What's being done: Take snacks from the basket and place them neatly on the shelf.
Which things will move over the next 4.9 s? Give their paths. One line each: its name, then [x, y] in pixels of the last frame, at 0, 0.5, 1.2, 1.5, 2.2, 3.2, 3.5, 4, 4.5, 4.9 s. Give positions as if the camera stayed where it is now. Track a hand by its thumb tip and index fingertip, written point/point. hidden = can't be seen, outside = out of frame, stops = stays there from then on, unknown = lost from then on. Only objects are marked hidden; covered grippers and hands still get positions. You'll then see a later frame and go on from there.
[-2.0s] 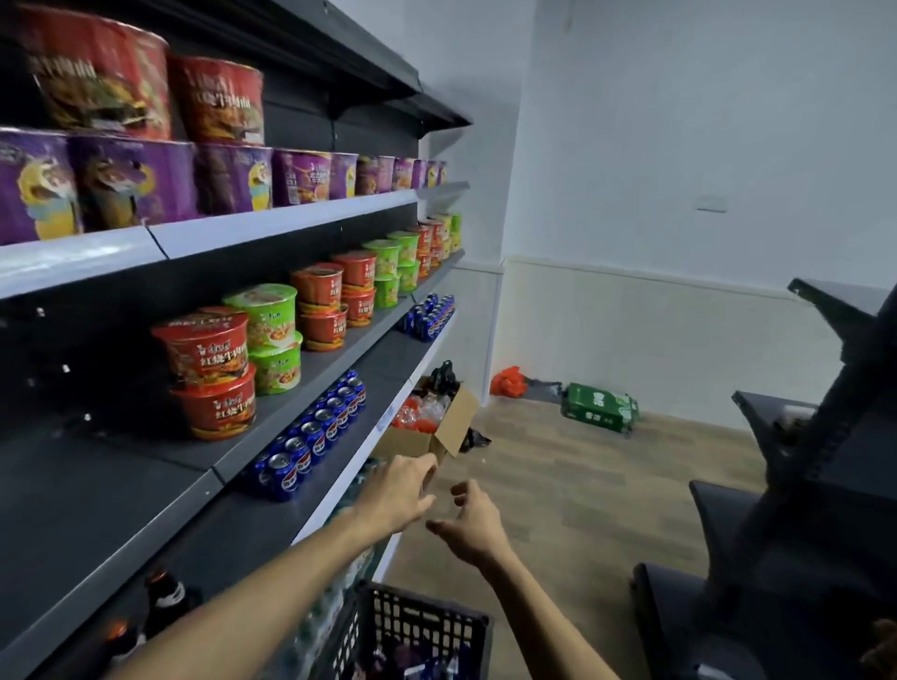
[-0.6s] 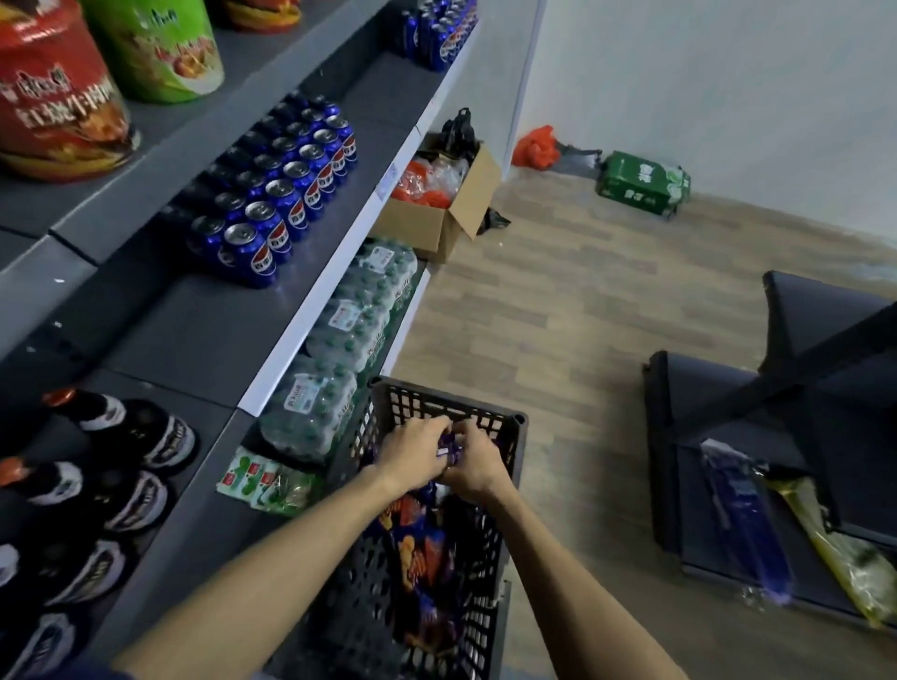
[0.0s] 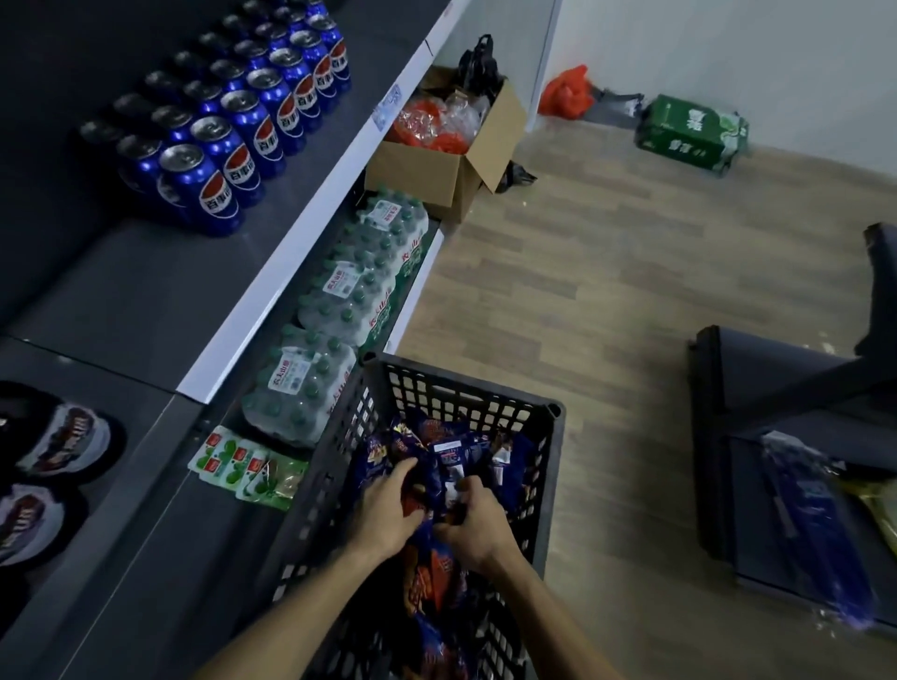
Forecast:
dark blue chip bag: [404, 446] [404, 446] [413, 446] [405, 452] [400, 440] [302, 243] [196, 86] hidden hidden hidden
dark blue chip bag: [509, 464] [509, 464] [514, 445] [512, 447] [516, 437] [417, 236] outside hidden hidden hidden
left hand: [423, 513]/[417, 455] [424, 477]/[420, 431] [428, 481]/[420, 453] [419, 487]/[414, 465] [406, 476]/[407, 448] [332, 305]/[325, 254] [205, 123]/[215, 48] unknown
right hand: [427, 524]/[448, 485] [430, 519]/[448, 471] [485, 491]/[489, 439] [495, 479]/[497, 431] [497, 453]/[509, 401] [510, 256]/[462, 290] [347, 95]/[405, 186] unknown

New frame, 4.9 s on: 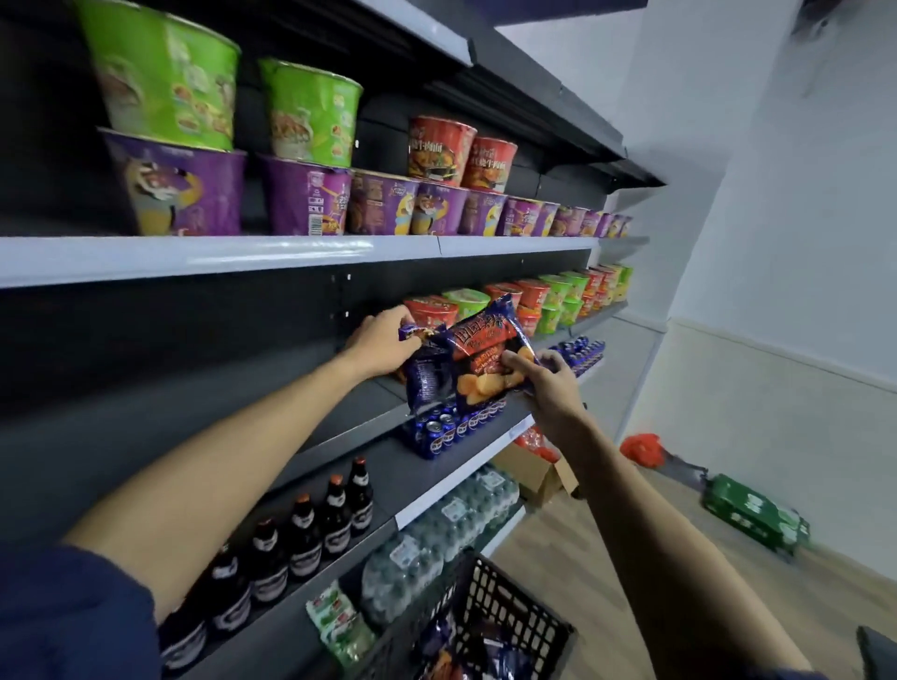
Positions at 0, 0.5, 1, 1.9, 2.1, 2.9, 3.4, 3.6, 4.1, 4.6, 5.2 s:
dark blue chip bag: [428, 373] [108, 413] outside hidden hidden outside outside outside outside outside outside
dark blue chip bag: [486, 353] [168, 382] hidden hidden hidden outside outside outside outside outside outside
left hand: [416, 340]/[413, 336] [105, 370]/[106, 360] outside unknown
right hand: [502, 361]/[524, 362] [261, 368]/[261, 364] outside outside outside outside outside outside outside outside outside

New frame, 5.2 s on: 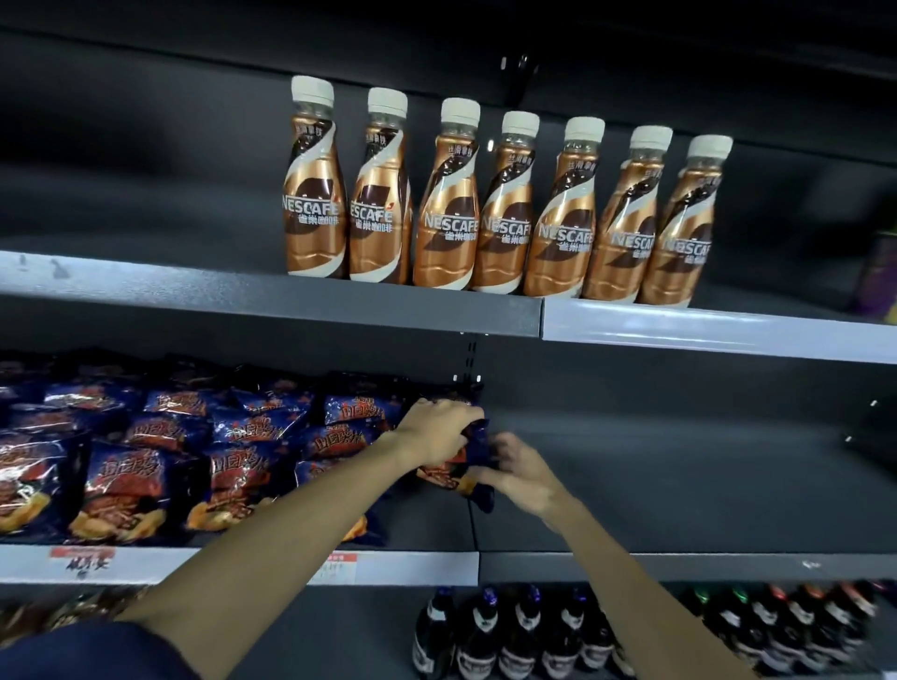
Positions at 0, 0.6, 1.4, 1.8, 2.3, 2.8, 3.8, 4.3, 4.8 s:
dark blue chip bag: [461, 464] [473, 426] [453, 431] [444, 425] [443, 443] hidden hidden hidden hidden
left hand: [461, 433]/[477, 421] [454, 447]/[440, 397] [455, 463]/[429, 428] [432, 480]/[421, 425] [556, 538]/[556, 502] outside outside outside outside
right hand: [471, 476]/[480, 451] [487, 443]/[489, 437] [447, 443]/[467, 452] [460, 450]/[461, 453] [619, 477]/[621, 497] outside outside outside outside

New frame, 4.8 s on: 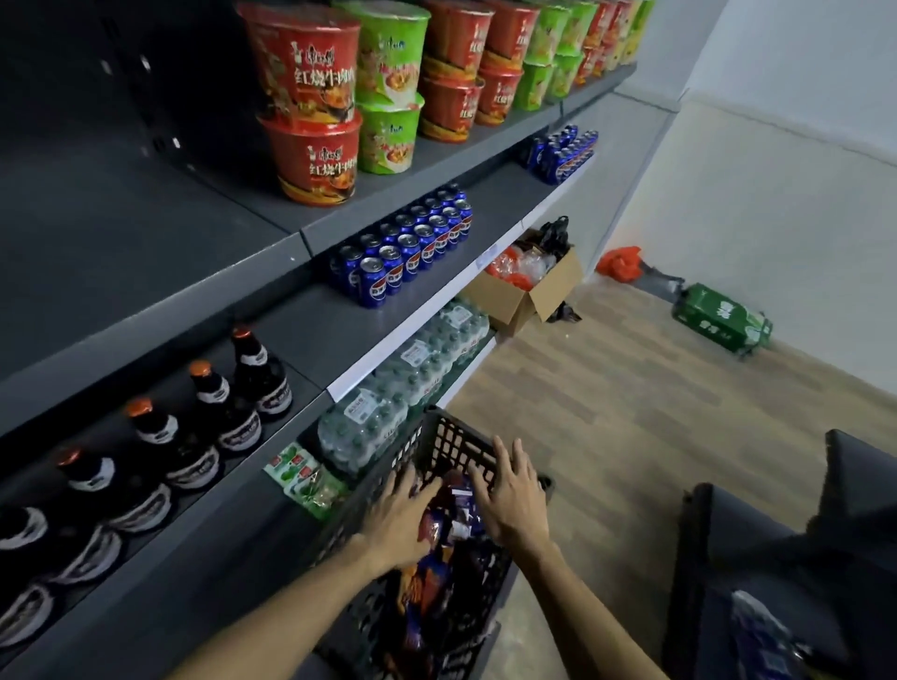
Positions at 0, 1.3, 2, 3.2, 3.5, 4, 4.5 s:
dark blue chip bag: hidden [412, 651] [382, 619] [415, 533] [403, 479] [383, 400] [330, 386]
dark blue chip bag: hidden [429, 586] [414, 578] [472, 437] [478, 396] [461, 315] [453, 196]
left hand: [426, 539]/[439, 472] [398, 623]/[409, 621] [372, 599]/[387, 593] [413, 517]/[433, 490] [390, 455]/[413, 438] [374, 381]/[397, 342] [304, 353]/[338, 280]
right hand: [472, 464]/[499, 434] [434, 568]/[440, 532] [424, 580]/[426, 553] [473, 456]/[500, 430] [479, 415]/[507, 381] [489, 364]/[508, 326] [500, 202]/[541, 151]

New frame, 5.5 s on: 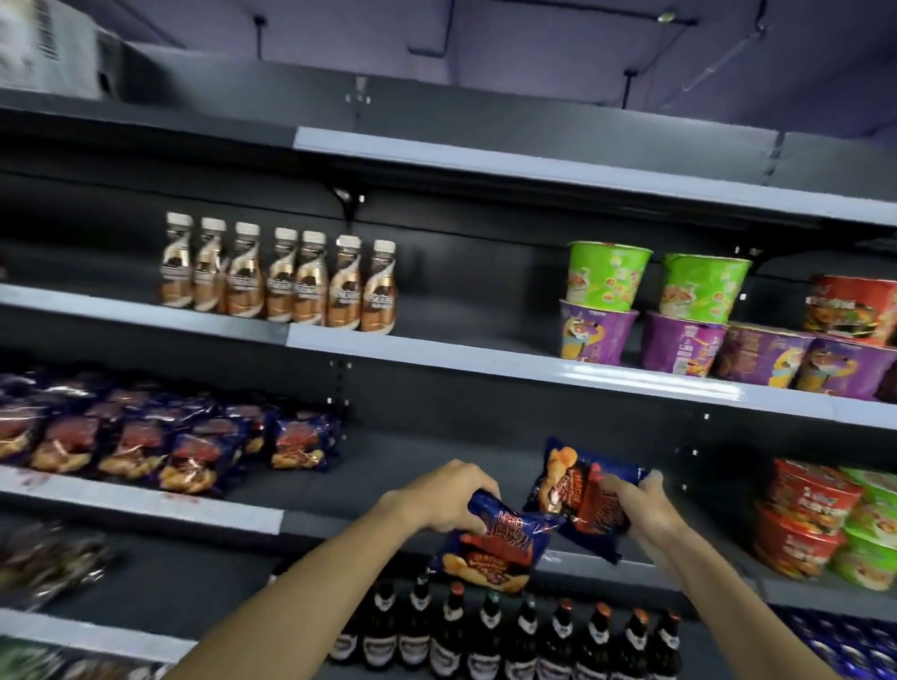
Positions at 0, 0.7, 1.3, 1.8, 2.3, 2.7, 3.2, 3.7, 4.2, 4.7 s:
dark blue chip bag: [493, 544] [254, 506] [221, 478] [237, 463] [225, 454] [225, 454] [213, 455] [219, 457] [238, 444] [254, 443]
dark blue chip bag: [586, 496] [383, 467] [314, 431] [297, 434] [294, 445] [292, 458] [299, 437] [305, 447] [311, 438] [311, 438]
left hand: [488, 530]/[498, 505] [273, 498]/[290, 474] [231, 475]/[247, 457] [232, 462]/[248, 443] [232, 453]/[244, 434] [229, 453]/[245, 435] [221, 453]/[239, 438] [223, 452]/[242, 438] [248, 442]/[266, 424] [264, 441]/[281, 426]
right hand: [598, 478]/[623, 476] [390, 446]/[397, 448] [325, 426]/[331, 419] [304, 420]/[312, 415] [292, 429]/[301, 420] [298, 444]/[321, 426] [293, 461]/[311, 447] [307, 467]/[318, 460] [318, 475]/[352, 454] [292, 460]/[310, 446]

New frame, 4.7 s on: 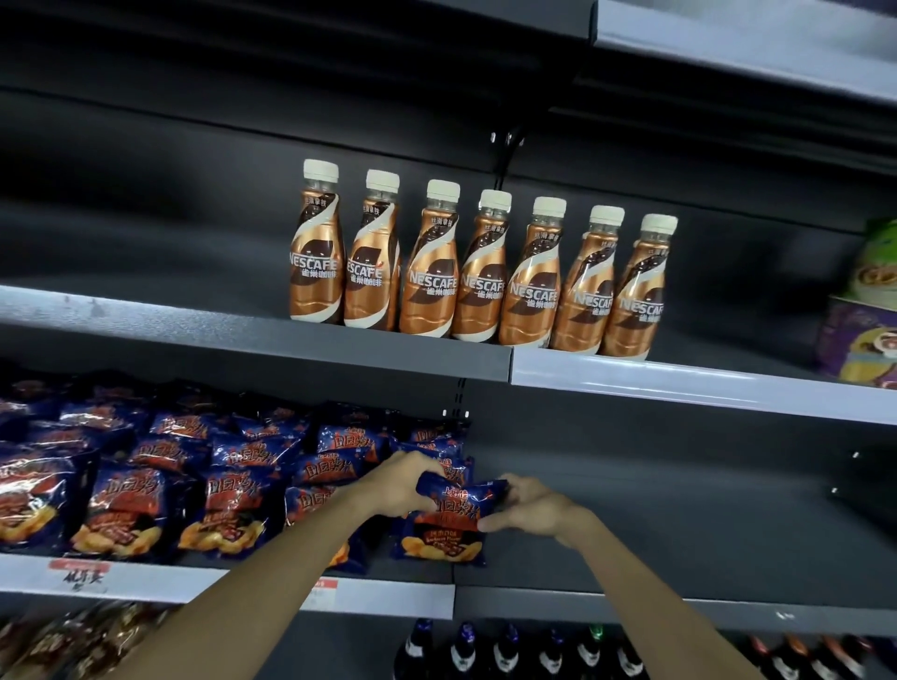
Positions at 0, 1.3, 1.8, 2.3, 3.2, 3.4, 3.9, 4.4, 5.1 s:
dark blue chip bag: [447, 520] [425, 513] [422, 515] [413, 526] [496, 566] hidden hidden hidden hidden
left hand: [439, 505]/[446, 476] [398, 492]/[415, 454] [398, 489]/[415, 450] [397, 497]/[417, 456] outside outside outside outside outside
right hand: [482, 530]/[484, 498] [446, 506]/[466, 488] [445, 507]/[467, 490] [448, 501]/[486, 477] outside outside outside outside outside

